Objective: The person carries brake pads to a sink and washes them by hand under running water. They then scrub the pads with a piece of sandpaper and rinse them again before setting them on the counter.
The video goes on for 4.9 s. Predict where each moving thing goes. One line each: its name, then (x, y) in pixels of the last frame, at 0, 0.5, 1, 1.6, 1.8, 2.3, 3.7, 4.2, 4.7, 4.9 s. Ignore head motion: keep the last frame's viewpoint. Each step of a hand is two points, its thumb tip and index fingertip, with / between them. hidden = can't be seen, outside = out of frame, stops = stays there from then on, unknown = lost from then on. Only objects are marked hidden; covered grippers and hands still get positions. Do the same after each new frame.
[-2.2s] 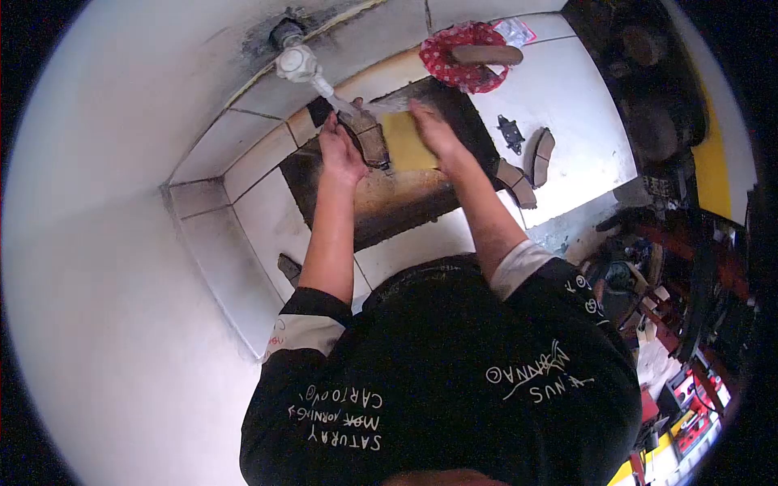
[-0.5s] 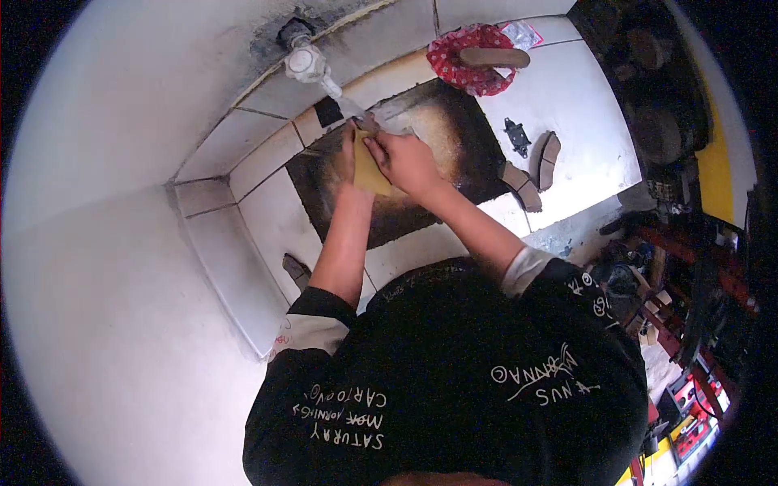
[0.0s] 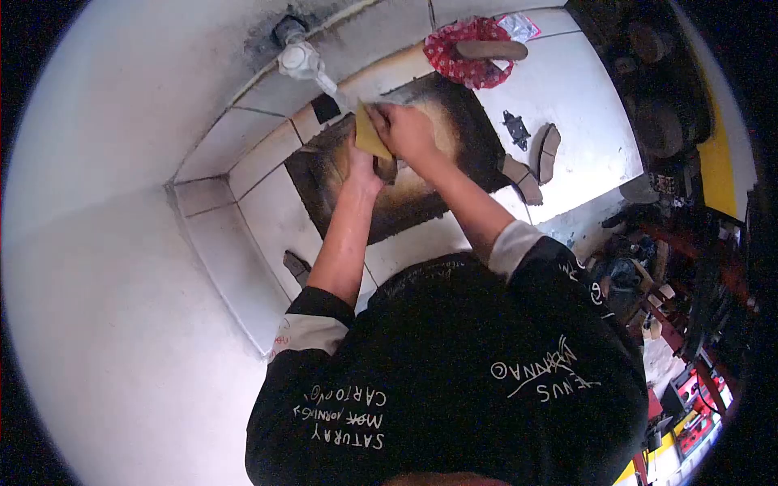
brown brake pad: (385, 164) (383, 165) (352, 118) (359, 119) (371, 122) (368, 112) (334, 172) (285, 214) stops
yellow and black sandpaper: (370, 134) (372, 134) (371, 159) (394, 184) (460, 161) (386, 159) (391, 129) (366, 129) (377, 136) (393, 130)
left hand: (359, 121)/(381, 112) (362, 120)/(380, 112) (328, 106)/(351, 94) (325, 101)/(349, 86) (343, 97)/(369, 76) (341, 102)/(366, 82) (308, 153)/(325, 143) (260, 203)/(275, 198) (268, 197)/(270, 199) (271, 199)/(269, 203)
right hand: (370, 113)/(381, 108) (375, 113)/(382, 114) (373, 134)/(384, 141) (392, 158)/(403, 161) (459, 135)/(456, 151) (390, 131)/(400, 138) (400, 124)/(398, 116) (365, 111)/(349, 127) (362, 125)/(380, 128) (394, 109)/(399, 119)

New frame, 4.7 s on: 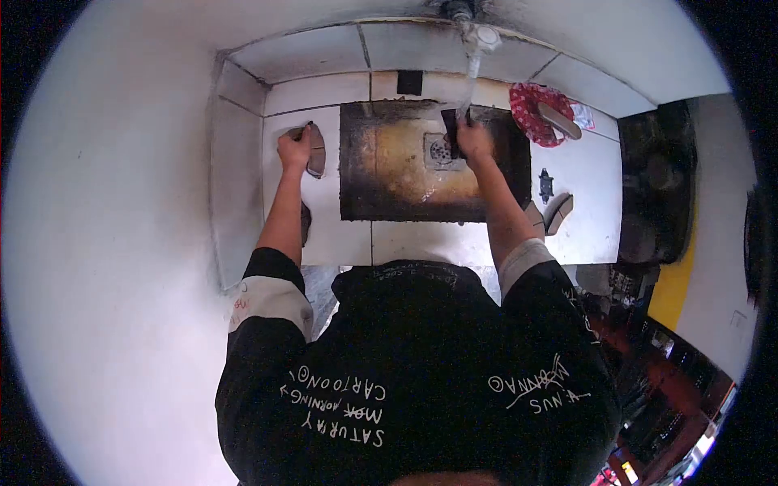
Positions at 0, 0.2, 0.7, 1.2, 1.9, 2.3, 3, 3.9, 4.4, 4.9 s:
brown brake pad: (305, 221) (305, 221) (296, 209) (313, 214) (469, 127) (466, 129) (466, 138) (464, 116) (461, 124) (463, 135)
yellow and black sandpaper: (455, 131) (452, 135) (451, 154) (472, 157) (507, 185) (506, 191) (504, 144) (472, 121) (474, 137) (502, 131)
left hand: (310, 128)/(306, 131) (313, 130)/(304, 134) (310, 218)/(284, 212) (327, 221)/(316, 216) (456, 100)/(472, 115) (453, 101)/(473, 115) (453, 107)/(479, 117) (460, 98)/(462, 103) (450, 100)/(465, 105) (453, 107)/(474, 114)
right hand: (453, 115)/(457, 127) (466, 120)/(461, 129) (458, 129)/(448, 134) (476, 140)/(464, 143) (509, 173)/(507, 173) (518, 179)/(508, 175) (511, 141)/(518, 130) (493, 100)/(470, 97) (466, 144)/(472, 125) (518, 132)/(519, 131)

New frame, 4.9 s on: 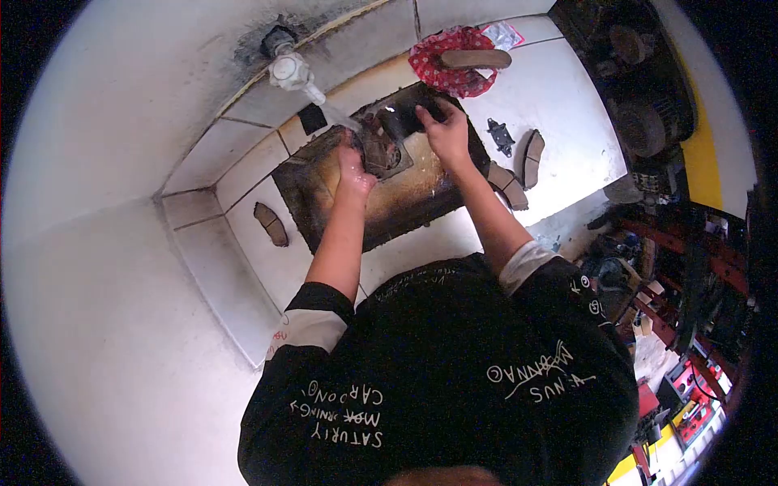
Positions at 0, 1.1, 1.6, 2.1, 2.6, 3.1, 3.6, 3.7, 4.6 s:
brown brake pad: (368, 149) hidden (356, 134) (356, 149) hidden hidden hidden hidden (361, 162)
yellow and black sandpaper: (406, 118) (356, 121) hidden hidden hidden hidden hidden hidden (357, 137)
left hand: (348, 126)/(373, 117) (336, 113)/(354, 111) (342, 117)/(357, 122) (336, 112)/(347, 113) (340, 112)/(355, 121) (343, 113)/(354, 118) (339, 117)/(351, 116) (336, 115)/(350, 113) (344, 129)/(367, 125)
right hand: (420, 110)/(426, 105) (351, 128)/(356, 114) (358, 107)/(347, 114) (359, 117)/(348, 120) (370, 124)/(352, 126) (369, 118)/(354, 124) (357, 140)/(356, 128) (362, 149)/(360, 128) (352, 149)/(364, 128)

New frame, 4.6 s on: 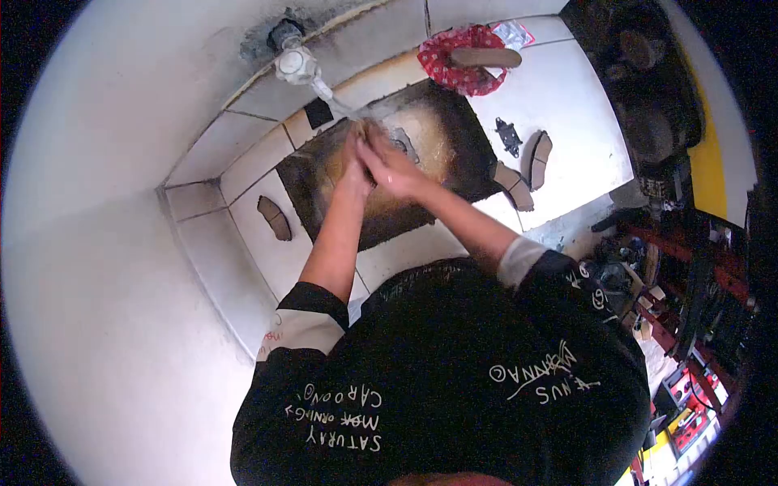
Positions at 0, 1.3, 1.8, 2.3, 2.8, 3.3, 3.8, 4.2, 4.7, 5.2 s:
brown brake pad: (367, 158) hidden (357, 119) (359, 116) (367, 119) (361, 129) (364, 130) (360, 126) (348, 131) (361, 143)
yellow and black sandpaper: (363, 134) (362, 127) (357, 110) (366, 138) (381, 137) (372, 136) (377, 134) (420, 149) (357, 141) (365, 134)
left hand: (351, 125)/(374, 121) (341, 101)/(366, 97) (346, 100)/(373, 93) (335, 100)/(359, 92) (347, 103)/(365, 93) (332, 107)/(351, 100) (338, 110)/(356, 102) (325, 100)/(346, 91) (315, 101)/(333, 96) (324, 105)/(343, 102)
right hand: (359, 145)/(371, 124) (355, 136)/(365, 109) (356, 136)/(367, 113) (379, 166)/(376, 128) (383, 163)/(394, 126) (364, 170)/(393, 132) (366, 168)/(389, 126) (424, 163)/(420, 138) (348, 173)/(365, 125) (353, 178)/(366, 136)

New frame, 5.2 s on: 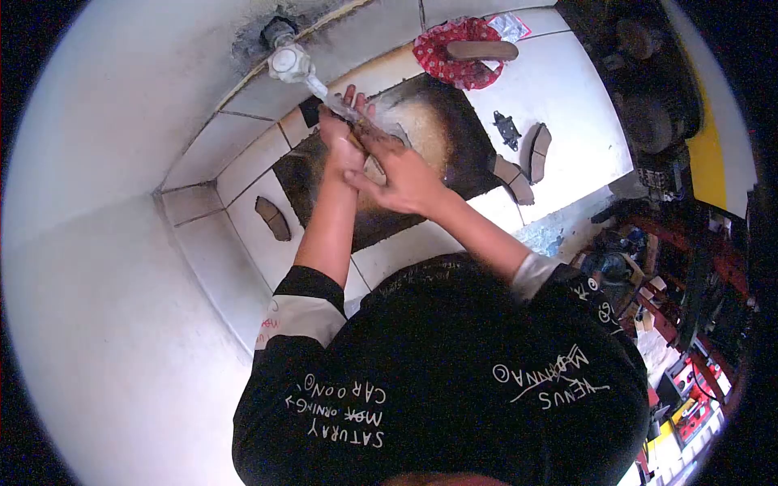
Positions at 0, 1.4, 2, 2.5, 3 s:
brown brake pad: (357, 140) (362, 130) (374, 145) (367, 140) (368, 139)
yellow and black sandpaper: (362, 131) (373, 147) (373, 118) (364, 100) (377, 115)
left hand: (319, 103)/(338, 99) (335, 111)/(368, 91) (334, 115)/(366, 95) (331, 117)/(362, 100) (323, 111)/(354, 86)
right hand: (351, 176)/(363, 133) (378, 163)/(388, 126) (370, 122)/(378, 113) (355, 107)/(381, 102) (370, 121)/(376, 110)

